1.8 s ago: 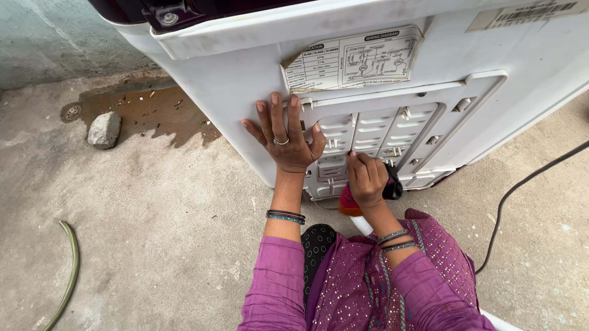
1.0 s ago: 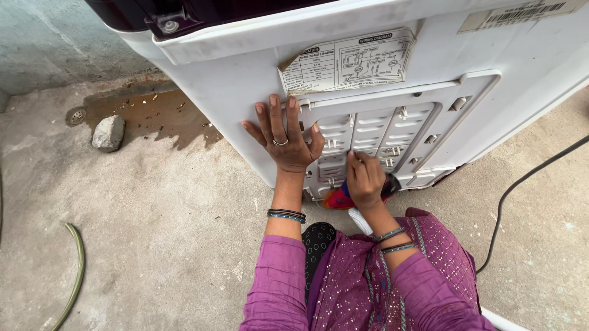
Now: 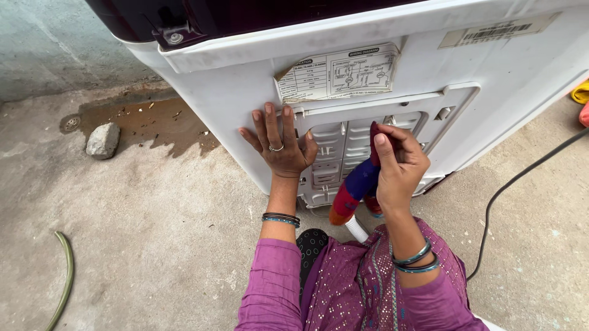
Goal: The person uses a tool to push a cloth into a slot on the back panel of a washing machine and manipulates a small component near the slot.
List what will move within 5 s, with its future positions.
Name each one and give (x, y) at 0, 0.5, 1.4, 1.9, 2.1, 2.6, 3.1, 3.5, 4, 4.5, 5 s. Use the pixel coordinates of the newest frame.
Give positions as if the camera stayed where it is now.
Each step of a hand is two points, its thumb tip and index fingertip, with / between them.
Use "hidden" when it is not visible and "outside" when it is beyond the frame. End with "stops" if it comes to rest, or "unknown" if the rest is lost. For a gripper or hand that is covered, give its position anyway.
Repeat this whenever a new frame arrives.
multicolored cloth: (361, 181) (358, 193) (362, 174) (362, 167) (365, 168) (360, 180) (365, 180) (364, 180) (366, 170) (360, 181) (359, 190)
left hand: (306, 131)/(288, 108) (310, 131)/(291, 108) (306, 133)/(287, 116) (341, 153)/(319, 135) (341, 153)/(320, 138) (341, 157)/(324, 142) stops
right hand: (381, 137)/(381, 130) (383, 143)/(376, 139) (378, 125)/(389, 117) (389, 118)/(393, 115) (385, 123)/(393, 118) (380, 143)/(384, 144) (386, 149)/(391, 145) (384, 150)/(391, 147) (389, 131)/(396, 129) (380, 145)/(385, 142) (378, 155)/(381, 152)

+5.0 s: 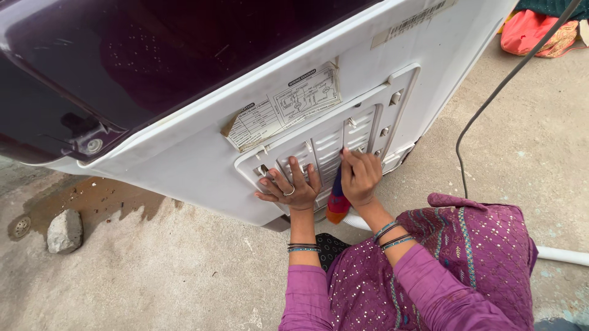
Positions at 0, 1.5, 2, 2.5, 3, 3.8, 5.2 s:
multicolored cloth: (338, 191) (333, 186) (335, 183) (340, 179) (329, 184) (310, 192) (301, 204)
left hand: (310, 165)/(291, 158) (303, 169)/(290, 158) (303, 168)/(291, 158) (301, 170)/(290, 157) (300, 172)/(290, 157) (307, 166)/(293, 157) (274, 159)/(260, 150)
right hand: (343, 152)/(345, 150) (338, 147)/(342, 144) (342, 144)/(345, 139) (336, 131)/(341, 125) (324, 137)/(323, 131) (301, 152)/(298, 148) (288, 150)/(300, 151)

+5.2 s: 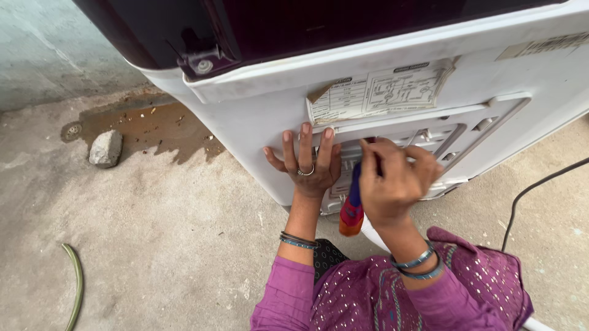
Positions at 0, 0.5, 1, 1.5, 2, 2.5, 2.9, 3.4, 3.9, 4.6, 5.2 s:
multicolored cloth: (354, 196) (361, 191) (371, 193) (371, 188) (398, 184) (425, 178) (424, 181) (433, 182) (438, 188) (431, 178) (432, 170)
left hand: (340, 145)/(331, 131) (335, 145)/(330, 132) (335, 146)/(330, 132) (339, 146)/(332, 133) (342, 145)/(332, 132) (342, 145)/(332, 132) (344, 144)/(333, 131) (346, 143)/(334, 131) (350, 139)/(340, 127) (383, 134)/(383, 108) (382, 130)/(392, 107)
right hand: (362, 140)/(374, 144) (373, 138)/(380, 139) (372, 140)/(381, 141) (384, 138)/(390, 139) (415, 133)/(425, 135) (453, 124)/(461, 125) (468, 130)/(471, 131) (475, 123)/(485, 124) (471, 125)/(480, 127) (466, 133)/(480, 125) (464, 128)/(473, 120)

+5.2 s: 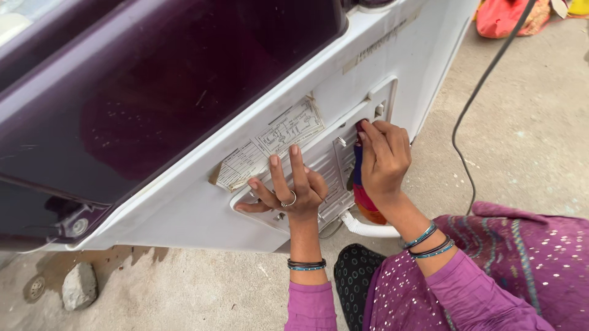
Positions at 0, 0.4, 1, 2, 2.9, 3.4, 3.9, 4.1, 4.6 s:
multicolored cloth: (360, 179) (355, 178) (370, 177) (373, 176) (369, 183) (360, 201) (349, 216) (340, 228) (330, 236)
left hand: (301, 168)/(296, 150) (299, 167)/(291, 150) (305, 166)/(298, 149) (313, 173)/(303, 156) (322, 193)/(323, 175) (304, 215)/(301, 201) (338, 219)/(327, 209) (337, 222)/(322, 216) (319, 232)/(309, 233)
right hand: (364, 133)/(366, 124) (365, 133)/(364, 124) (373, 138)/(373, 129) (370, 143)/(370, 137) (368, 147)/(369, 144) (367, 171)/(369, 171) (351, 201)/(351, 185) (344, 210)/(337, 183) (338, 220)/(335, 204)

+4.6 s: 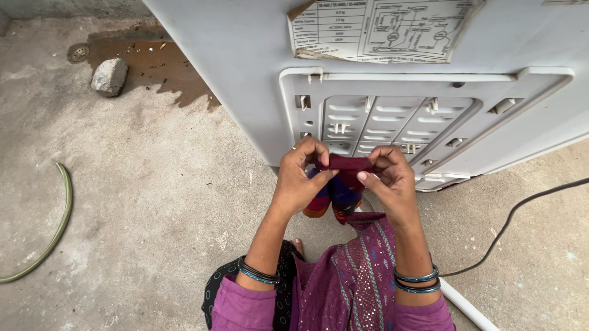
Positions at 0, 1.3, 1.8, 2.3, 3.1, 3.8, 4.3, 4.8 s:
multicolored cloth: (341, 182) (361, 185) (364, 187) (351, 188) (357, 191) (357, 190) (345, 197) (354, 197)
left hand: (334, 171)/(324, 163) (326, 160)/(337, 165) (335, 169)/(352, 152) (340, 171)/(357, 166) (364, 181)/(350, 172) (348, 178)/(358, 170) (361, 160)/(356, 160) (363, 174)/(360, 165)
right hand: (360, 175)/(371, 158) (397, 176)/(391, 153) (400, 185)/(396, 188) (393, 179)/(382, 181) (371, 176)/(370, 165) (375, 169)/(380, 163) (358, 179)/(362, 170) (356, 182)/(360, 159)

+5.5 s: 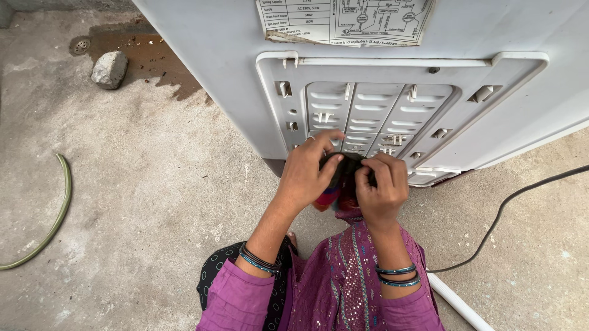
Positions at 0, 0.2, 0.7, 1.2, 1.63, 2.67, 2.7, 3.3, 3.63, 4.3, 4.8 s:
multicolored cloth: (342, 181) (350, 181) (343, 184) (331, 180) (341, 187) (337, 189) (335, 190) (335, 185) (330, 171) (391, 147) (389, 143)
left hand: (338, 157)/(339, 140) (340, 158)/(341, 155) (337, 166)/(348, 157) (351, 156)/(345, 148) (345, 159)/(341, 157) (344, 152)/(342, 153) (345, 153)/(344, 152) (334, 140)/(336, 144) (330, 141)/(332, 133) (337, 129)/(333, 109) (339, 126)/(336, 112)
right hand: (369, 164)/(369, 160) (374, 159)/(374, 147) (360, 162)/(366, 155) (343, 172)/(346, 165) (345, 169)/(352, 154) (352, 166)/(362, 151) (351, 166)/(369, 147) (338, 152)/(345, 145) (320, 162)/(339, 143) (411, 110)/(421, 105) (409, 109)/(416, 97)

